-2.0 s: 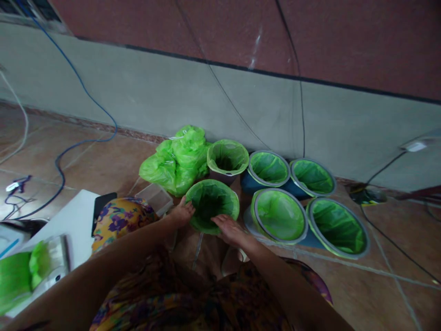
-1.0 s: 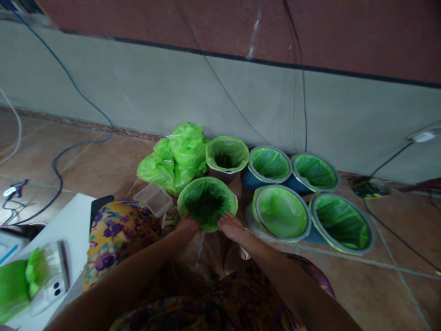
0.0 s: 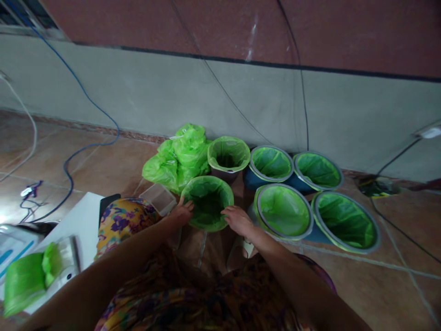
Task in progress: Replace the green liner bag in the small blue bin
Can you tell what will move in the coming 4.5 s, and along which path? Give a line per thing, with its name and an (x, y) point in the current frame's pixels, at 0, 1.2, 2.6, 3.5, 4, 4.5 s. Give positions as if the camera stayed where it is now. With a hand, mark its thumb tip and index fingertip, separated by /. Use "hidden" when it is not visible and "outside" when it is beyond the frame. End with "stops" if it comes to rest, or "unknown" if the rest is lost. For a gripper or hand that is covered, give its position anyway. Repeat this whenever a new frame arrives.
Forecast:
gray plastic bin ring: (284, 211) (284, 211) (284, 211) (285, 210) (249, 180) (207, 190)
right hand: (223, 219)/(219, 217) (225, 217)/(224, 220) (221, 219)/(226, 211) (254, 210)/(254, 209) (242, 208)/(238, 209) (229, 205)/(231, 181)

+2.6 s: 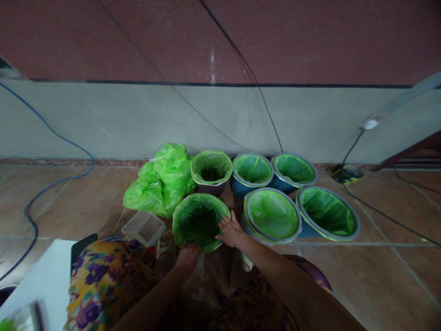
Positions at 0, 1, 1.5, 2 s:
gray plastic bin ring: (272, 215) (274, 214) (234, 192) (194, 211)
left hand: (195, 254)/(200, 254) (191, 254)/(202, 240) (174, 207)/(179, 207) (170, 206)/(171, 208)
right hand: (215, 237)/(219, 227) (246, 220)/(246, 219) (232, 222)/(228, 225) (219, 221)/(217, 197)

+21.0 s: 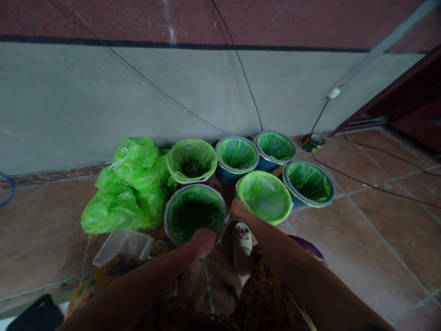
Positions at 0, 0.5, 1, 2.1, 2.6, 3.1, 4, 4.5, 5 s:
small blue bin with green liner: (196, 218) (194, 230) (187, 238) (202, 223) (203, 226) (196, 221) (195, 225) (196, 228) (195, 230)
gray plastic bin ring: (196, 216) (193, 230) (183, 237) (189, 223) (192, 223) (187, 219) (182, 225) (184, 226) (184, 229)
left hand: (215, 244)/(212, 245) (187, 269)/(193, 263) (193, 215)/(197, 215) (207, 219)/(209, 223) (205, 236)/(201, 241) unknown

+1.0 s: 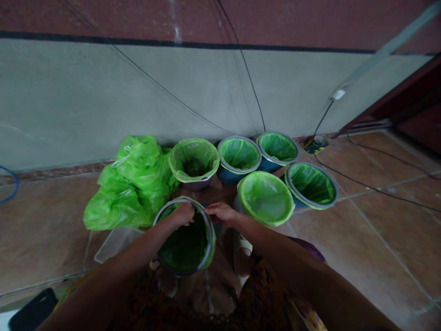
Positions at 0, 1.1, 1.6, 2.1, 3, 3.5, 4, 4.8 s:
small blue bin with green liner: (187, 236) (203, 222) (204, 225) (197, 219) (196, 223) (197, 226) (196, 228) (196, 234)
gray plastic bin ring: (183, 235) (190, 222) (192, 222) (188, 218) (183, 223) (185, 224) (185, 227) (187, 215)
left hand: (193, 213)/(198, 214) (208, 218)/(209, 222) (206, 235)/(201, 240) unknown
right hand: (203, 213)/(204, 212) (205, 215)/(208, 218) (206, 203)/(212, 209) (200, 219)/(209, 217) (201, 219)/(206, 218) (207, 216)/(209, 215) (209, 224)/(209, 222) (210, 224)/(209, 222)

